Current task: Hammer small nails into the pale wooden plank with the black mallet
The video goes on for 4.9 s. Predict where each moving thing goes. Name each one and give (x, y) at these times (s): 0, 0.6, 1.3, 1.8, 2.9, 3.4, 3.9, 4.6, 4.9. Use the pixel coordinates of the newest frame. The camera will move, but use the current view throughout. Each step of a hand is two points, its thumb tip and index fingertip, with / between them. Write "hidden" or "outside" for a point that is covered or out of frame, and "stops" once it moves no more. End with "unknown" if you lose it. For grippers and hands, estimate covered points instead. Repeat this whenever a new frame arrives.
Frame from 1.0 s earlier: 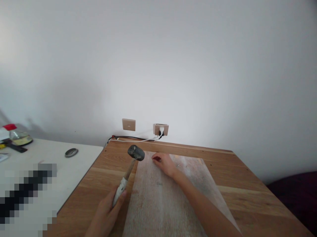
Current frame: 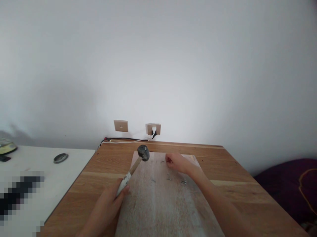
black mallet with white handle: (132, 171) (126, 173) (131, 174) (131, 174) (134, 168) (131, 169) (133, 169) (146, 170) (145, 169)
left hand: (127, 185)/(131, 185) (120, 189)/(124, 185) (126, 191)/(130, 189) (125, 191)/(129, 188) (130, 183)/(132, 180) (126, 185)/(129, 182) (129, 184)/(132, 182) (141, 184)/(142, 184) (140, 183)/(141, 182)
right hand: (163, 164)/(164, 161) (147, 164)/(147, 159) (153, 161)/(147, 156) (153, 160)/(146, 155) (158, 163)/(158, 159) (155, 163)/(155, 159) (155, 164)/(155, 160) (170, 167)/(168, 166) (169, 174)/(163, 173)

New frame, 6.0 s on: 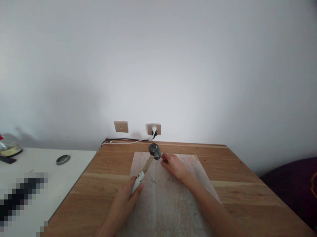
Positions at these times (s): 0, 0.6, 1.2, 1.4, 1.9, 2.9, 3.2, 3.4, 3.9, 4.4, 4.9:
black mallet with white handle: (145, 170) (151, 172) (148, 171) (148, 171) (157, 170) (155, 170) (155, 169) (156, 169) (163, 172) (158, 168) (158, 168)
small metal nail: hidden hidden hidden hidden hidden (185, 183) (185, 183) (185, 183) (185, 183) (179, 174) (182, 161)
left hand: (141, 185)/(142, 183) (146, 187)/(146, 185) (144, 188)/(145, 184) (145, 187)/(146, 185) (154, 183)/(154, 184) (152, 183)/(153, 183) (152, 183)/(153, 183) (152, 183)/(153, 183) (158, 186)/(158, 186) (155, 182)/(155, 181) (155, 183)/(155, 183)
right hand: (163, 163)/(160, 160) (176, 179)/(172, 179) (171, 164)/(168, 165) (170, 163)/(165, 159) (188, 171)/(182, 168) (175, 164)/(176, 166) (175, 162)/(172, 165) (175, 163)/(171, 159) (188, 181)/(186, 178) (187, 180)/(179, 179) (185, 162)/(181, 162)

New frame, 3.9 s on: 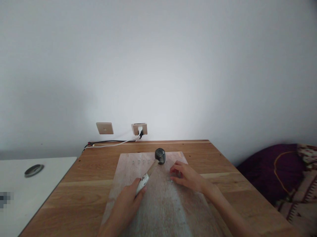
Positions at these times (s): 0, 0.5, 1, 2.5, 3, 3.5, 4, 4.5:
black mallet with white handle: (149, 172) (146, 168) (139, 169) (153, 169) (132, 169) (142, 169) (164, 166) (172, 169)
small metal nail: hidden hidden hidden hidden (133, 178) (174, 158) (173, 160) hidden
small metal nail: (171, 180) (165, 173) (168, 159) (167, 161) hidden hidden hidden hidden
left hand: (143, 188)/(144, 187) (139, 184)/(140, 183) (139, 185)/(141, 184) (144, 182)/(145, 182) (129, 182)/(130, 181) (137, 183)/(137, 182) (154, 178)/(154, 178) (159, 181)/(158, 180)
right hand: (173, 178)/(171, 176) (172, 177)/(165, 178) (171, 160)/(167, 160) (168, 173)/(163, 172) (138, 184)/(134, 183) (178, 161)/(173, 160) (175, 162)/(173, 153) (187, 166)/(184, 156)

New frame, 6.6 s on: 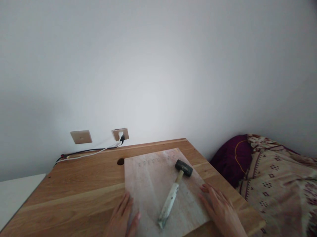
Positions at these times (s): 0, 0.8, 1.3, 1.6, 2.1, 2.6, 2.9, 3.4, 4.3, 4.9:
pale wooden plank: (161, 189) (163, 176) (139, 195) (136, 199) stops
left hand: (134, 215)/(134, 201) (140, 207)/(138, 192) (93, 229)/(99, 218) (114, 175)/(117, 167) (115, 160)/(116, 161) (123, 167)/(123, 169) (120, 156)/(120, 163) (127, 167)/(126, 170) (133, 155)/(130, 159) (135, 164)/(134, 170)
right hand: (202, 197)/(202, 188) (211, 197)/(196, 190) (187, 202)/(181, 198) (156, 159)/(157, 158) (150, 156)/(150, 152) (146, 157)/(147, 153) (141, 162)/(143, 159) (139, 160)/(140, 157) (139, 155)/(141, 150) (135, 160)/(129, 158)

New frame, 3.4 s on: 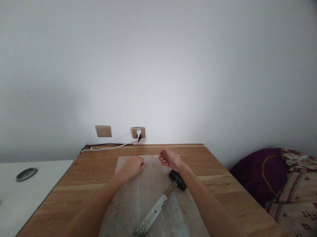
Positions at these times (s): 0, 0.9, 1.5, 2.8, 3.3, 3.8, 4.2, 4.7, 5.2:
black mallet with white handle: (164, 197) (164, 197) (164, 197) (164, 197) (164, 197) (164, 197) (158, 198) (129, 185) (116, 183)
pale wooden plank: (151, 197) (151, 197) (151, 197) (124, 191) (109, 190) (139, 194) (146, 197) stops
left hand: (143, 165)/(141, 168) (149, 154)/(146, 158) (151, 163)/(150, 169) (82, 225)/(88, 212) (39, 230)/(50, 214) outside/(93, 231) (147, 223)/(147, 210) (125, 205)/(130, 213) (118, 200)/(115, 213)
right hand: (155, 160)/(155, 156) (155, 154)/(156, 150) (153, 159)/(147, 156) (162, 218)/(160, 203) (145, 224)/(141, 207) (186, 227)/(181, 214) (195, 222)/(190, 209) (156, 195)/(149, 193) (147, 189)/(140, 189)

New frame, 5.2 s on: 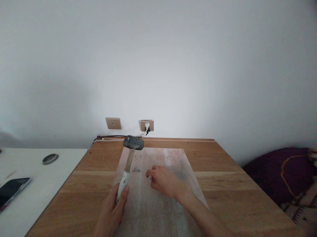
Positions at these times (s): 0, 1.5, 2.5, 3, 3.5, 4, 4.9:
black mallet with white handle: (127, 171) (157, 160) (145, 161) (146, 162) (146, 162) (152, 163) (141, 161)
left hand: (129, 187)/(126, 197) (153, 172)/(150, 178) (142, 173)/(140, 178) (142, 174)/(142, 178) (142, 174)/(142, 179) (147, 174)/(145, 180) (137, 173)/(136, 178)
right hand: (155, 179)/(149, 179) (173, 167)/(168, 165) (174, 156)/(168, 155) (173, 150)/(173, 147) (170, 153)/(167, 153) (169, 157)/(166, 151) (153, 174)/(149, 174)

